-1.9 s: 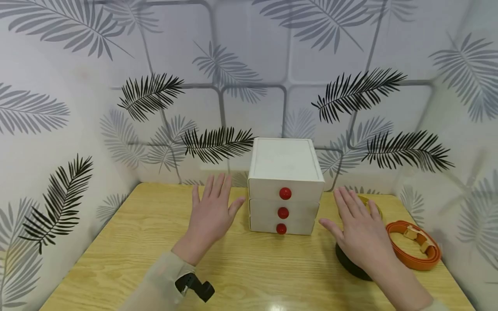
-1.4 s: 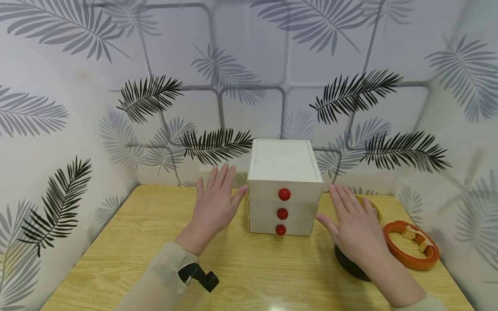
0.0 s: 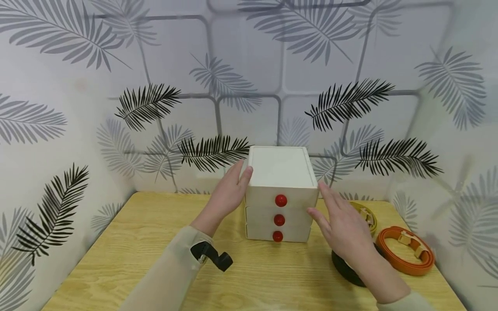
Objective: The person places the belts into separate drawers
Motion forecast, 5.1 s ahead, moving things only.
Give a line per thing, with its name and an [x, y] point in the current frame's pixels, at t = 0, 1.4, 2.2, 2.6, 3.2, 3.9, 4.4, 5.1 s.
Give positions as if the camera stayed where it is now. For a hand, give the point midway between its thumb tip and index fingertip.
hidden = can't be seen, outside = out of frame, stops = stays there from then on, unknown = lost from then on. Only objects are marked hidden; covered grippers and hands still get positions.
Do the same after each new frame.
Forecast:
right hand: [310, 191] [307, 192] [310, 191] [314, 192] [308, 200] [295, 201] [287, 201] [278, 200]

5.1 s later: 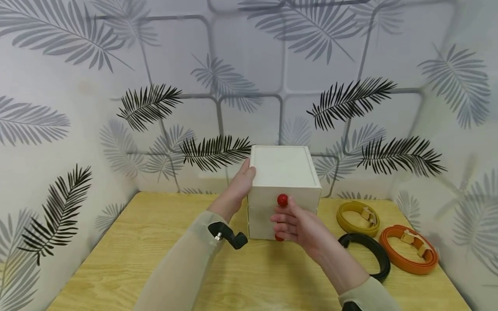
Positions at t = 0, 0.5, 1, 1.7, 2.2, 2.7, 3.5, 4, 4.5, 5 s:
white drawer with red knob: [283, 198] [283, 197] [283, 197] [282, 199] [284, 203] [284, 206] [285, 212] [286, 215] [287, 218] [287, 220]
right hand: [280, 199] [278, 196] [278, 196] [278, 199] [279, 205] [278, 209] [278, 218] [280, 224] [281, 230] [282, 232]

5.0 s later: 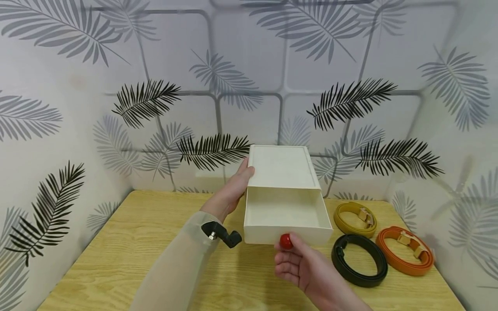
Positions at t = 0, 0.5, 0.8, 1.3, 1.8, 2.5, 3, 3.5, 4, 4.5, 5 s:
right hand: [281, 233] [280, 236] [280, 236] [280, 236] [279, 237] [286, 245] [293, 248] [302, 246] [307, 246] [313, 249] [320, 248]

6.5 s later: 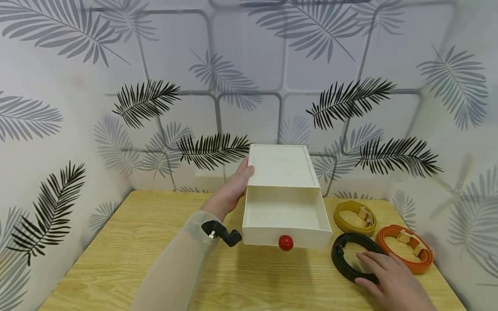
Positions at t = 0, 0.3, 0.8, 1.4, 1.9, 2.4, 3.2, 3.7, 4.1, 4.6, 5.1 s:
coiled black belt: [359, 257] [359, 257] [359, 257] [359, 259] [359, 259] [360, 258] [360, 260] [362, 254] [364, 248] [367, 241] [373, 231]
right hand: [348, 259] [350, 262] [351, 267] [353, 271] [353, 272] [354, 271] [355, 271] [358, 265] [360, 262] [363, 257] [369, 247]

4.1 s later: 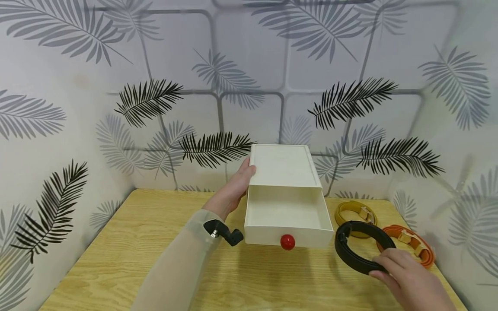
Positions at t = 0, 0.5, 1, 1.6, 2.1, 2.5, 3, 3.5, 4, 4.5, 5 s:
coiled black belt: [366, 247] [369, 240] [375, 230] [378, 215] [363, 208] [345, 205] [324, 205] [311, 207] [301, 206] [294, 207] [290, 206]
right hand: [361, 261] [364, 256] [371, 246] [373, 237] [361, 228] [345, 222] [328, 222] [316, 219] [305, 215] [298, 214] [292, 212]

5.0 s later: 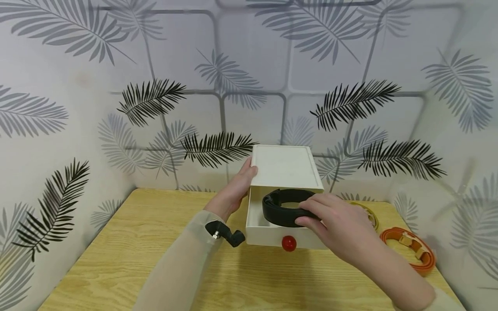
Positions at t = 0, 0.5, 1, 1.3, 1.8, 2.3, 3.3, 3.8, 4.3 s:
right hand: [294, 213] [291, 210] [288, 209] [288, 209] [286, 211] [286, 214] [285, 209] [288, 206] [292, 206]

